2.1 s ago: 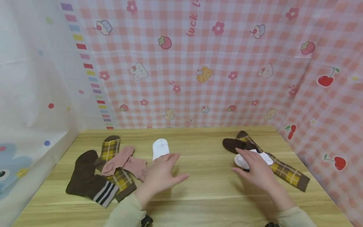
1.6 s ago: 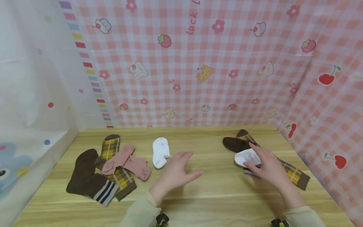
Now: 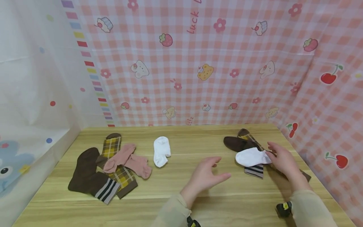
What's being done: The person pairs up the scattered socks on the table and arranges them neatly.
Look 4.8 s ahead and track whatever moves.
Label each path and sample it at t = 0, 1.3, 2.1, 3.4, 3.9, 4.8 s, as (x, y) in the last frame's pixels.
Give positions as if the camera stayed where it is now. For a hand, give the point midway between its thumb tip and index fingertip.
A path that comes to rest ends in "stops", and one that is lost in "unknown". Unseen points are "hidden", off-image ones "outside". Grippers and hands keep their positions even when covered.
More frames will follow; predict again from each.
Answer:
white ankle sock: (253, 157) (252, 157) (252, 157) (242, 148) (234, 145) (216, 143)
left hand: (223, 163) (235, 158) (234, 157) (223, 146) (214, 140) (197, 137)
right hand: (262, 146) (259, 150) (261, 152) (252, 142) (246, 139) (229, 139)

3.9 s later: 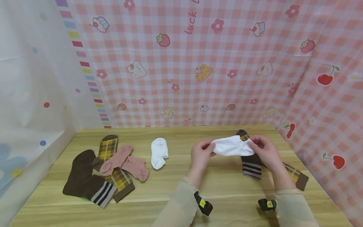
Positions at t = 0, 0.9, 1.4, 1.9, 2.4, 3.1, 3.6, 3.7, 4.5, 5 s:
white ankle sock: (233, 146) (214, 144) (202, 146) (195, 151) (190, 155) (189, 160) (189, 160) (189, 160) (183, 162) (183, 162)
left hand: (212, 141) (195, 138) (184, 140) (177, 144) (171, 150) (169, 153) (169, 154) (169, 154) (159, 148) (157, 144)
right hand: (245, 140) (227, 140) (216, 142) (207, 146) (202, 148) (199, 152) (199, 152) (199, 152) (194, 148) (189, 150)

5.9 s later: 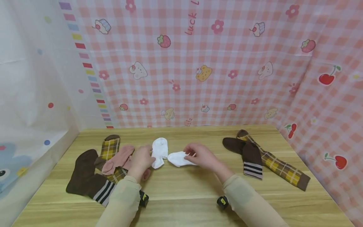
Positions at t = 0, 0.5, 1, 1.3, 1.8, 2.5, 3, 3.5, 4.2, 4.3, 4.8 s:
white ankle sock: (160, 152) (161, 152) (157, 154) (157, 156) (160, 165) (164, 173) (164, 173) (163, 170) stops
left hand: (154, 152) (152, 152) (149, 149) (148, 152) (152, 161) (155, 162) (157, 158) (154, 153) (154, 149) stops
right hand: (184, 153) (180, 153) (178, 152) (179, 153) (179, 154) (177, 157) (176, 160) (174, 164) (171, 171) (170, 172) (170, 175)

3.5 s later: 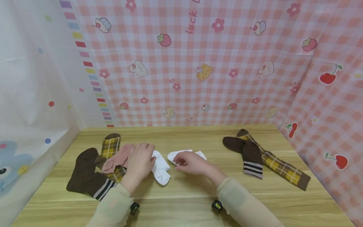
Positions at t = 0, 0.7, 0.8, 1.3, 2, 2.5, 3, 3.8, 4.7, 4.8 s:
white ankle sock: (161, 168) (160, 168) (160, 168) (159, 168) (159, 168) (160, 168) (159, 167) (164, 154) (174, 147) (175, 148)
left hand: (154, 152) (155, 148) (155, 149) (156, 149) (155, 152) (154, 153) (154, 149) (150, 142) (157, 140) (159, 141)
right hand: (174, 163) (171, 170) (170, 171) (170, 174) (169, 176) (171, 176) (171, 172) (178, 155) (189, 142) (191, 142)

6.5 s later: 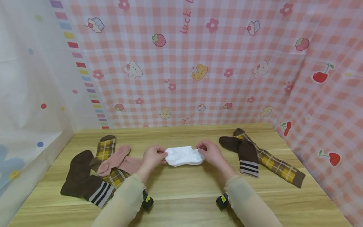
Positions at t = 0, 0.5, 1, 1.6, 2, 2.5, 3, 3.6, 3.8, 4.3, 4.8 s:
white ankle sock: (184, 155) (184, 156) (184, 156) (183, 157) (183, 157) (182, 156) (180, 149) (180, 143) (180, 142) (180, 140) (182, 139)
left hand: (167, 152) (165, 151) (172, 156) (176, 165) (176, 167) (175, 166) (176, 159) (176, 151) (176, 150) (176, 149) (178, 147)
right hand: (197, 147) (197, 149) (194, 150) (191, 156) (190, 158) (190, 158) (189, 150) (189, 145) (188, 144) (189, 142) (193, 139)

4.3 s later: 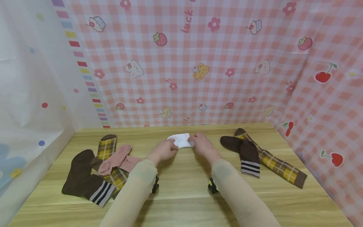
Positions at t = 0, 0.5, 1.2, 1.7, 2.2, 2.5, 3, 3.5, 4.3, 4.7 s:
pink sock: (130, 164) (130, 164) (130, 164) (130, 164) (130, 164) (130, 164) (130, 164) (130, 164) (140, 169) (145, 168)
left hand: (177, 149) (179, 147) (168, 144) (160, 143) (148, 143) (144, 144) (141, 152) (140, 156) (142, 157) (146, 157)
right hand: (190, 142) (194, 138) (193, 141) (187, 143) (180, 145) (175, 147) (167, 153) (163, 158) stops

